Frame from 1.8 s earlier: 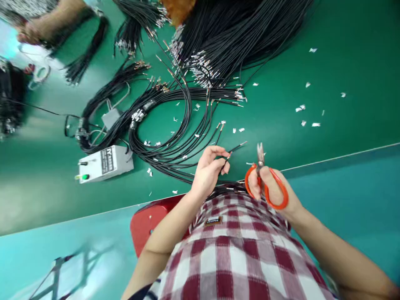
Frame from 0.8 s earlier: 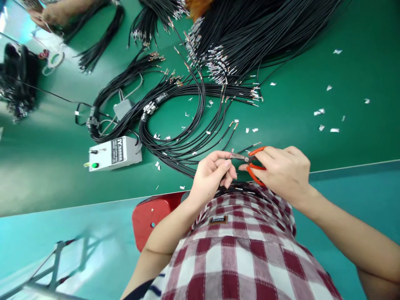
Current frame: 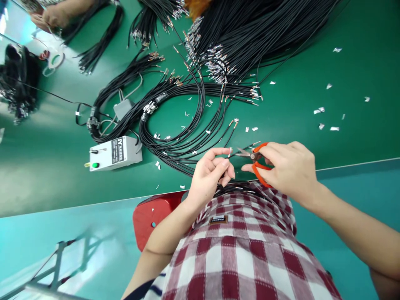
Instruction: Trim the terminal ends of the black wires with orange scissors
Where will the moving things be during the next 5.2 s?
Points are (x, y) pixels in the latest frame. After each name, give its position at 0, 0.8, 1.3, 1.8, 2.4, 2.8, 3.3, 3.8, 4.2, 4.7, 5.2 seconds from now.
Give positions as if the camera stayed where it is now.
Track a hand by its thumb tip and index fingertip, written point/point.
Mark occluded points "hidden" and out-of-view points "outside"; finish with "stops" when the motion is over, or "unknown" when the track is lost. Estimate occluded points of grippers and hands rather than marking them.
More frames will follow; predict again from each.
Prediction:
orange-handled scissors: (256, 159) (280, 155) (294, 161) (279, 166) (279, 160) (275, 165) (264, 166) (281, 161) (280, 160) (260, 179) (261, 178)
black wire with metal terminal: (226, 161) (219, 137) hidden hidden hidden hidden hidden hidden hidden hidden hidden
black wire with metal terminal: hidden hidden hidden (231, 180) (243, 173) (240, 170) (237, 167) (236, 166) (239, 165) (234, 161) (235, 164)
left hand: (232, 158)/(231, 153) (230, 136)/(225, 133) (222, 161)/(231, 141) (232, 180)/(235, 182) (249, 175)/(250, 177) (246, 170)/(247, 172) (246, 167)/(245, 168) (244, 166)/(244, 167) (248, 163)/(241, 167) (242, 159)/(235, 165) (245, 160)/(236, 167)
right hand: (246, 162)/(259, 157) (257, 155)/(271, 161) (274, 159)/(283, 166) (260, 166)/(268, 171) (256, 167)/(258, 165) (253, 174)/(257, 167) (247, 165)/(250, 165) (251, 162)/(260, 162) (254, 160)/(264, 161) (242, 181)/(258, 184) (241, 178)/(261, 183)

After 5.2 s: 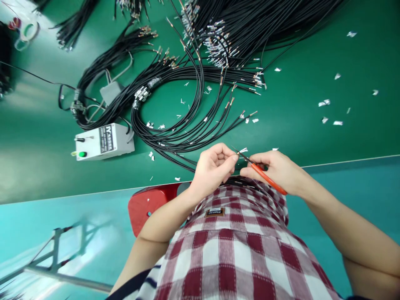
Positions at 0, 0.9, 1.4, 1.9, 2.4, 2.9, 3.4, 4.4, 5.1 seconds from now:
orange-handled scissors: (259, 172) (269, 153) (266, 150) (276, 147) (280, 152) (290, 154) (270, 181) (256, 184) (280, 152)
black wire with metal terminal: (233, 157) (234, 158) (234, 161) (238, 160) (239, 161) (246, 160) (241, 160) stops
left hand: (244, 153)/(234, 160) (241, 156)/(234, 162) (242, 159)/(239, 166) (246, 159)/(235, 162) (248, 161)/(245, 159) (255, 159)/(249, 159) (246, 153)/(239, 155) (242, 156)/(238, 159) (242, 161)/(235, 147)
right hand: (239, 172)/(258, 177) (241, 156)/(253, 156) (239, 155)/(251, 153) (252, 146)/(257, 143) (251, 154)/(261, 153) (261, 156)/(268, 157) (262, 177)/(253, 192) (251, 171)/(250, 197) (250, 156)/(259, 155)

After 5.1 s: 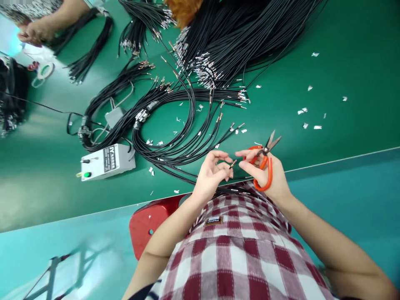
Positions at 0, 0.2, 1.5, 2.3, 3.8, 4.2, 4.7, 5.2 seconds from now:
orange-handled scissors: (264, 158) (256, 157) (284, 156) (258, 166) (261, 172) (251, 181) stops
black wire with metal terminal: (228, 167) (226, 169) (230, 153) stops
black wire with metal terminal: hidden hidden hidden (232, 169) (224, 164) (227, 167) stops
left hand: (233, 169)/(226, 157) (234, 172)/(230, 165) (236, 158)/(235, 150) (235, 171)/(237, 172) (231, 162)/(228, 166) (234, 163)/(229, 169) (233, 167)/(230, 172) (230, 163)/(227, 168)
right hand: (238, 164)/(248, 163) (230, 161)/(241, 158) (266, 150)/(270, 156) (241, 171)/(245, 167) (243, 174)/(248, 176) (234, 184)/(248, 187) (233, 183)/(255, 184) (238, 186)/(253, 189)

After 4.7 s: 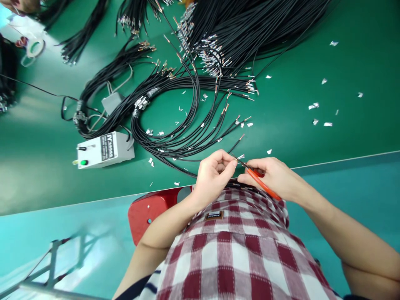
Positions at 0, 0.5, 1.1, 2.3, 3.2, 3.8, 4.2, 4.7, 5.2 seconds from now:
orange-handled scissors: (256, 178) (257, 180) (265, 154) (274, 155) (271, 164) (275, 156) (267, 154) (251, 187) (251, 184)
left hand: (239, 161)/(234, 167) (235, 157)/(231, 162) (237, 160)/(232, 164) (246, 162)/(233, 166) (238, 154)/(233, 157) (243, 161)/(236, 161) (238, 158)/(234, 161) (234, 154)/(230, 158) (236, 155)/(231, 159)
right hand: (237, 177)/(259, 180) (241, 181)/(256, 185) (237, 158)/(250, 158) (244, 157)/(255, 159) (250, 166)/(251, 170) (245, 158)/(256, 159) (243, 155)/(252, 156) (243, 178)/(246, 204) (242, 173)/(246, 200)

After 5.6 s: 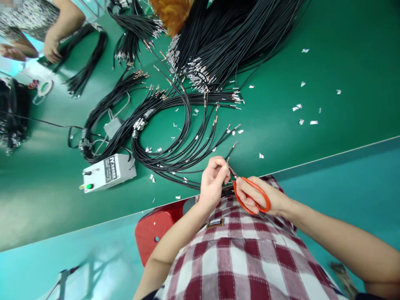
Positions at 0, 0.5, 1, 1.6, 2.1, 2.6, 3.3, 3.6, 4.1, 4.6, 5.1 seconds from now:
orange-handled scissors: (244, 187) (255, 160) (246, 165) (237, 166) (256, 167) (258, 157) (300, 148) (269, 158) (254, 171) (245, 184) (245, 181)
black wire with metal terminal: (225, 170) (227, 171) (217, 167) (215, 167) (217, 168) (226, 178) (225, 157) stops
black wire with metal terminal: hidden hidden hidden hidden hidden hidden (231, 192) (224, 194) (217, 175) stops
left hand: (229, 163)/(225, 167) (226, 160)/(223, 166) (221, 168)/(224, 164) (218, 167)/(219, 166) (221, 168)/(224, 166) (235, 175)/(234, 180) (233, 190)/(235, 189) (232, 194)/(232, 195) (223, 177)/(224, 175) (223, 172)/(222, 176) (224, 171)/(223, 176)
right hand: (234, 180)/(245, 203) (233, 168)/(242, 167) (231, 166)/(241, 165) (232, 166)/(244, 164) (240, 166)/(243, 176) (233, 168)/(245, 162) (269, 147)/(275, 149) (246, 162)/(252, 161) (237, 174)/(243, 177) (225, 188)/(244, 188) (225, 185)/(242, 190)

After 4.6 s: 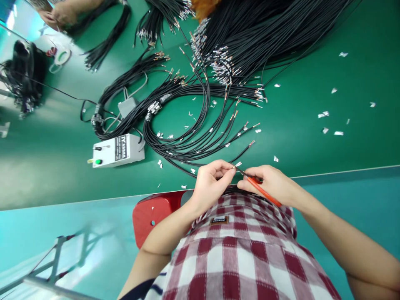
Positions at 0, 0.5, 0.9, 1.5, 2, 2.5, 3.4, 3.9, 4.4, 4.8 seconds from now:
orange-handled scissors: (258, 185) (258, 182) (256, 185) (264, 164) (257, 161) (269, 155) (259, 170) (244, 163) (267, 160) (271, 160)
black wire with metal terminal: (230, 169) (230, 169) (230, 169) (229, 167) (229, 173) (228, 169) (223, 166) (223, 165) (229, 169) (229, 167)
left hand: (237, 170)/(235, 173) (238, 169)/(236, 174) (238, 168)/(233, 172) (236, 169)/(233, 172) (235, 171)/(233, 177) (237, 169)/(230, 171) (231, 162)/(226, 160) (229, 163)/(224, 160) (240, 167)/(232, 168) (239, 164)/(237, 165)
right hand: (236, 185)/(255, 189) (237, 183)/(252, 191) (236, 183)/(257, 187) (239, 167)/(249, 168) (232, 170)/(245, 167) (248, 155)/(254, 153) (241, 164)/(247, 164) (244, 161)/(253, 163) (245, 163)/(252, 164) (248, 163)/(255, 162)

